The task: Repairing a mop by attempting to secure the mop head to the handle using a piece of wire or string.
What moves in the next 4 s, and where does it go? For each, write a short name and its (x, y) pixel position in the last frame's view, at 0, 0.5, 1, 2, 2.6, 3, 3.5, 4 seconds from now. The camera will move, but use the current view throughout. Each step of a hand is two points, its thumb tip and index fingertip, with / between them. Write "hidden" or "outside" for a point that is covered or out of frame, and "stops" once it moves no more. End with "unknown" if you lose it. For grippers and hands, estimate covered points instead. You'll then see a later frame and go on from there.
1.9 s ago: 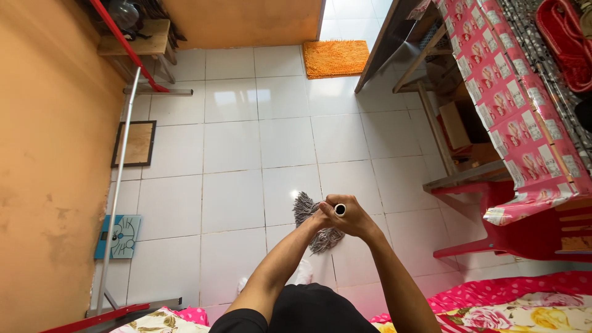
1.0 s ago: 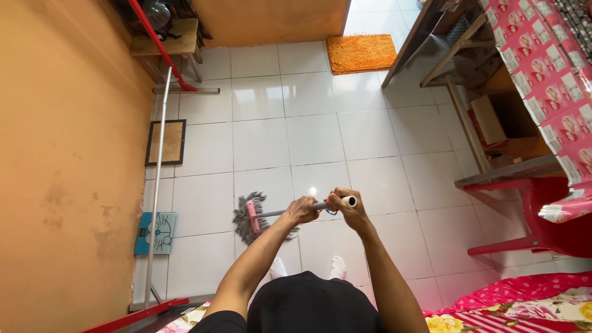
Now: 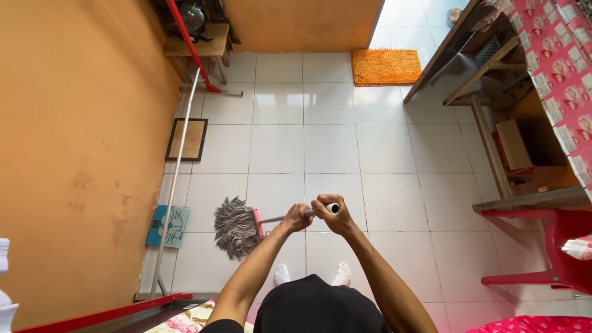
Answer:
grey string mop with pink clamp: (254, 224) (339, 214) (367, 196) (219, 208) (226, 210) (284, 209) (356, 190) (346, 185)
left hand: (307, 214)/(316, 215) (375, 213)/(376, 212) (398, 209)/(394, 211) (287, 205)/(287, 206) (278, 199)/(284, 200) (323, 203)/(328, 201) (391, 201)/(385, 204) (373, 197)/(374, 197)
right hand: (311, 201)/(322, 215) (378, 195)/(396, 210) (395, 189)/(405, 201) (296, 184)/(299, 197) (280, 183)/(290, 197) (323, 184)/(336, 197) (371, 175)/(389, 188) (376, 175)/(387, 187)

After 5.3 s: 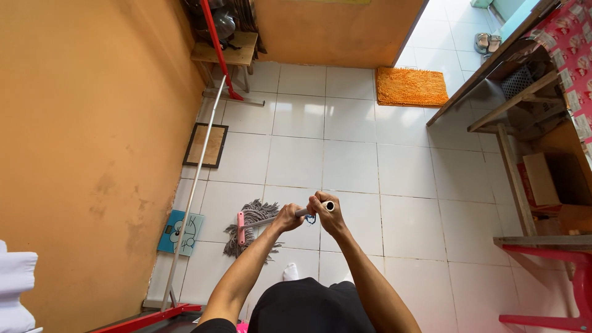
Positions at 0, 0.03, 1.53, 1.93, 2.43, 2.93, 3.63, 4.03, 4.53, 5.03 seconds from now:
grey string mop with pink clamp: (243, 228) (243, 226) (381, 196) (330, 192) (240, 200) (233, 203) (321, 201) (383, 192) (382, 186) (325, 178)
left hand: (300, 215)/(299, 218) (300, 214)/(300, 218) (407, 209)/(400, 209) (363, 202)/(368, 202) (300, 204)/(301, 207) (291, 201)/(291, 206) (356, 201)/(360, 200) (415, 199)/(406, 200) (409, 205)/(403, 203) (356, 192)/(359, 190)
right hand: (311, 195)/(318, 208) (311, 195)/(318, 208) (404, 188)/(416, 201) (377, 181)/(382, 193) (315, 186)/(321, 199) (302, 186)/(311, 199) (364, 182)/(378, 196) (412, 174)/(424, 191) (409, 177)/(418, 191) (367, 166)/(375, 180)

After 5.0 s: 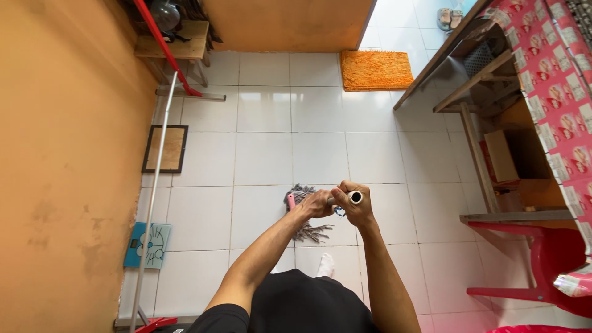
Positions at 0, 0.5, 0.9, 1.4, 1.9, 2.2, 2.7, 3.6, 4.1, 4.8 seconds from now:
grey string mop with pink clamp: (293, 201) (213, 221) (202, 226) (266, 225) (342, 204) (353, 201) (324, 196) (195, 215) (222, 214) (326, 193)
left hand: (330, 207)/(333, 205) (279, 209)/(276, 211) (274, 213)/(273, 217) (313, 210)/(315, 211) (381, 201)/(375, 203) (391, 202)/(384, 204) (353, 205)/(357, 201) (266, 202)/(263, 207) (285, 200)/(281, 207) (363, 192)/(364, 189)
right hand: (334, 189)/(345, 202) (288, 191)/(295, 204) (282, 198)/(293, 209) (321, 195)/(335, 209) (366, 188)/(383, 203) (380, 183)/(396, 198) (358, 184)/(367, 196) (271, 188)/(279, 199) (291, 184)/(302, 196) (361, 174)/(378, 185)

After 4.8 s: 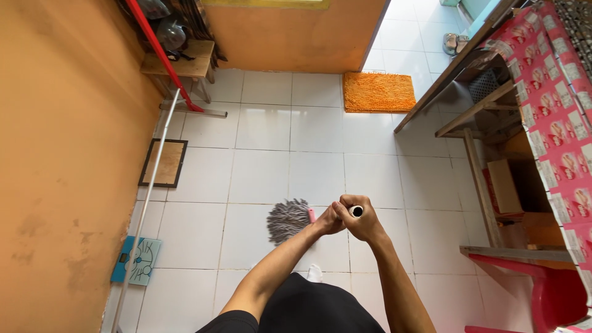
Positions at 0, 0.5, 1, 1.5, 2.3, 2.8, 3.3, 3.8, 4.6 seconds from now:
grey string mop with pink clamp: (302, 217) (335, 205) (288, 197) (200, 205) (207, 210) (264, 212) (332, 200) (310, 191) (186, 194)
left hand: (344, 218)/(346, 214) (368, 216)/(362, 217) (323, 205)/(317, 206) (266, 201)/(267, 204) (268, 202)/(272, 204) (317, 205)/(316, 208) (372, 208)/(364, 209) (341, 206)/(339, 206) (249, 190)/(250, 194)
right hand: (333, 203)/(350, 216) (350, 199)/(363, 211) (313, 187)/(326, 198) (269, 183)/(278, 195) (260, 190)/(272, 203) (316, 187)/(330, 201) (354, 186)/(367, 201) (333, 188)/(344, 200) (249, 168)/(254, 179)

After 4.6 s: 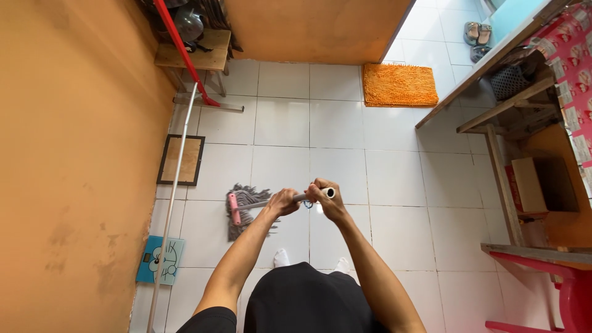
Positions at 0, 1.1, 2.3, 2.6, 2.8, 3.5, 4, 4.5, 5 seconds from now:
grey string mop with pink clamp: (237, 209) (300, 212) (356, 188) (303, 190) (263, 194) (235, 196) (305, 199) (382, 185) (387, 181)
left hand: (296, 201)/(296, 204) (347, 199)/(347, 203) (388, 193)/(385, 194) (350, 188)/(349, 193) (323, 189)/(320, 194) (292, 188)/(290, 192) (342, 189)/(343, 190) (413, 187)/(410, 187) (417, 189)/(414, 188)
right hand: (310, 185)/(314, 195) (370, 185)/(382, 198) (404, 175)/(414, 187) (368, 170)/(376, 181) (342, 170)/(346, 181) (306, 168)/(319, 180) (359, 169)/(375, 181) (413, 166)/(432, 178) (426, 168)/(434, 178)

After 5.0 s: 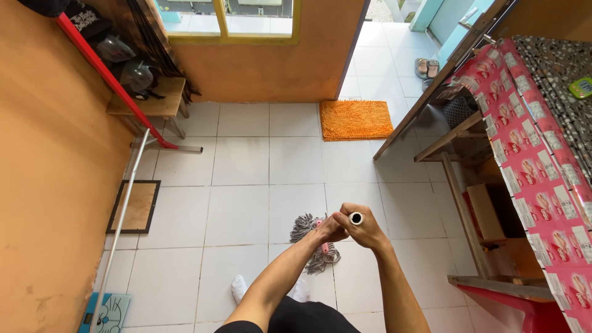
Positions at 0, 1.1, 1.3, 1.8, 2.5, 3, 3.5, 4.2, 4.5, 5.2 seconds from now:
grey string mop with pink clamp: (310, 225) (168, 232) (162, 232) (173, 225) (290, 205) (333, 190) (290, 183) (170, 202) (163, 205) (215, 202)
left hand: (349, 228)/(346, 227) (245, 213)/(240, 218) (235, 216)/(232, 220) (235, 215)/(234, 220) (331, 204)/(336, 200) (368, 202)/(361, 204) (338, 196)/(337, 198) (240, 198)/(240, 201) (228, 200)/(229, 204) (273, 195)/(272, 198)
right hand: (334, 214)/(344, 224) (242, 193)/(250, 205) (230, 195)/(240, 207) (225, 199)/(240, 209) (327, 183)/(342, 194) (349, 176)/(364, 186) (339, 170)/(344, 181) (243, 176)/(248, 187) (228, 175)/(236, 187) (265, 168)/(280, 178)

